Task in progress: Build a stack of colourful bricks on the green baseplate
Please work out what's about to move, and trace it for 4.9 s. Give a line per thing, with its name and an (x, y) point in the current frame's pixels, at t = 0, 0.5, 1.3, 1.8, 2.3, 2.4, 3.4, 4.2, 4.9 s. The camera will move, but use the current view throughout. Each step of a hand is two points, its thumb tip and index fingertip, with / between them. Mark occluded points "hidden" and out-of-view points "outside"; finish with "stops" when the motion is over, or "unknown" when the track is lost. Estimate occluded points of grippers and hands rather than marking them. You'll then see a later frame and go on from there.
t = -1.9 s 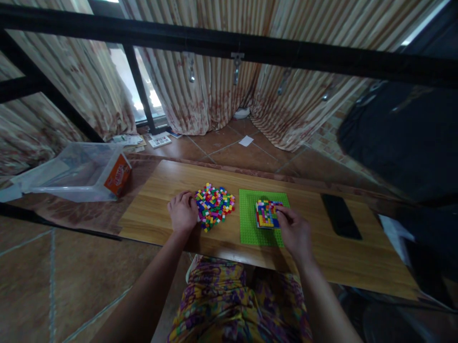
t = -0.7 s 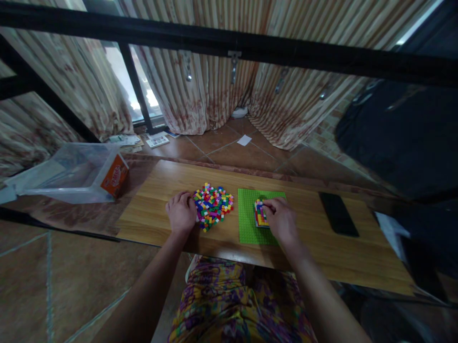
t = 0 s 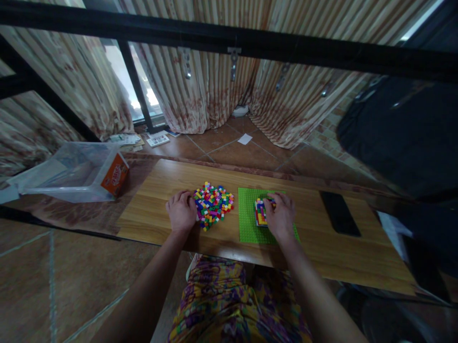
small white brick: hidden hidden hidden (225, 218) (225, 218) (225, 218) (237, 219) (259, 199) (259, 200)
right hand: (267, 200)/(266, 196) (265, 200)/(265, 193) (222, 222)/(219, 219) (226, 220)/(222, 217) (227, 220)/(223, 222) (227, 220)/(224, 223) (239, 219)/(236, 220) (265, 206)/(255, 195) (264, 206)/(258, 195)

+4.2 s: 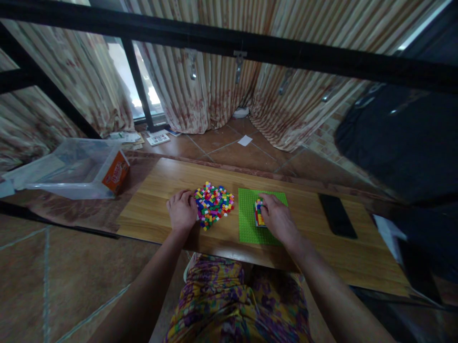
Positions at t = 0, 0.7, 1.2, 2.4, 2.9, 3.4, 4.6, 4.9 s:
small pale brick: hidden hidden hidden (226, 215) (226, 216) (253, 210) (259, 204) (259, 204)
right hand: (265, 207)/(256, 196) (265, 207)/(258, 196) (268, 212)/(259, 201) (232, 217)/(228, 216) (227, 216)/(224, 219) (256, 210)/(251, 210) (261, 206)/(256, 206) (262, 208)/(255, 206)

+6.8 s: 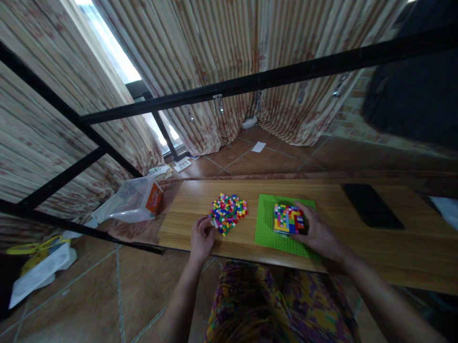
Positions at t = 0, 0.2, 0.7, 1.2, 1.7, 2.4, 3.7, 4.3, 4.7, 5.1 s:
green baseplate with brick stack: (286, 224) (295, 222) (281, 212) stops
long white brick: hidden hidden hidden hidden (213, 212) (225, 210) (225, 210) (227, 209) (249, 199) (270, 190)
left hand: (211, 229)/(213, 220) (215, 229)/(214, 219) (217, 225)/(217, 217) (213, 221)/(216, 219) (210, 209)/(215, 214) (223, 211)/(222, 210) (230, 209)/(226, 210) (230, 206)/(229, 207) (252, 203)/(251, 200) (268, 193)/(271, 192)
right hand: (291, 232)/(294, 203) (291, 227)/(308, 204) (275, 223)/(295, 206) (313, 214)/(315, 207) (315, 218)/(311, 214) (314, 218)/(309, 216) stops

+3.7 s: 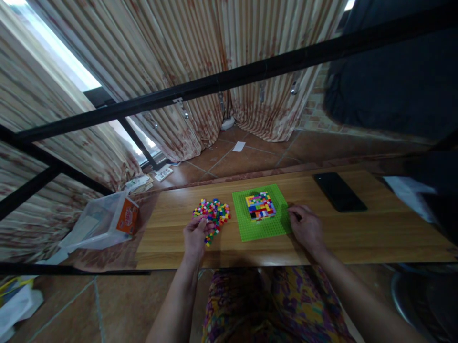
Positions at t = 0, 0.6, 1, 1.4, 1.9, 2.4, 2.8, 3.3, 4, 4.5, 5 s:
long white brick: (203, 220) (206, 218) (227, 204) (246, 192) (257, 193) stops
left hand: (209, 217)/(206, 218) (209, 214)/(209, 215) (231, 207)/(230, 204) (247, 195)/(249, 193) (256, 196)/(261, 192) (256, 196)/(261, 193) (256, 197)/(261, 193) (257, 197)/(262, 194) (258, 192)/(261, 198) (254, 192)/(258, 193) (208, 221)/(210, 218)

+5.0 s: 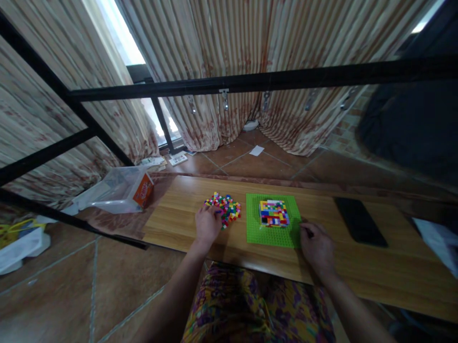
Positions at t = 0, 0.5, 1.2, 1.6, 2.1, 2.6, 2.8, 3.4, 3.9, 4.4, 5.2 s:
magenta brick: hidden hidden (265, 219) (267, 209) hidden hidden hidden (270, 200) (273, 204) stops
left hand: (218, 213)/(220, 211) (222, 211)/(222, 212) (268, 227)/(270, 221) (268, 212)/(267, 206) (269, 202)/(270, 203) (272, 201)/(274, 202) (272, 201)/(274, 202) (273, 202)/(276, 200) (267, 201)/(269, 195) (212, 234)/(211, 225) (203, 225)/(206, 227)

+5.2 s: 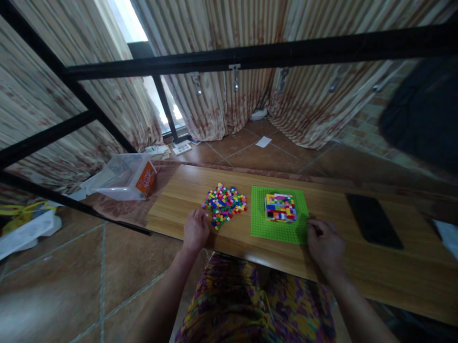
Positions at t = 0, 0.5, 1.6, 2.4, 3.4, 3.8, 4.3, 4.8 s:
left hand: (205, 216)/(208, 218) (218, 207)/(224, 203) (215, 224)/(218, 219) (217, 219)/(218, 210) (217, 212)/(221, 211) (222, 209)/(226, 206) (222, 207)/(227, 204) (239, 203)/(240, 202)

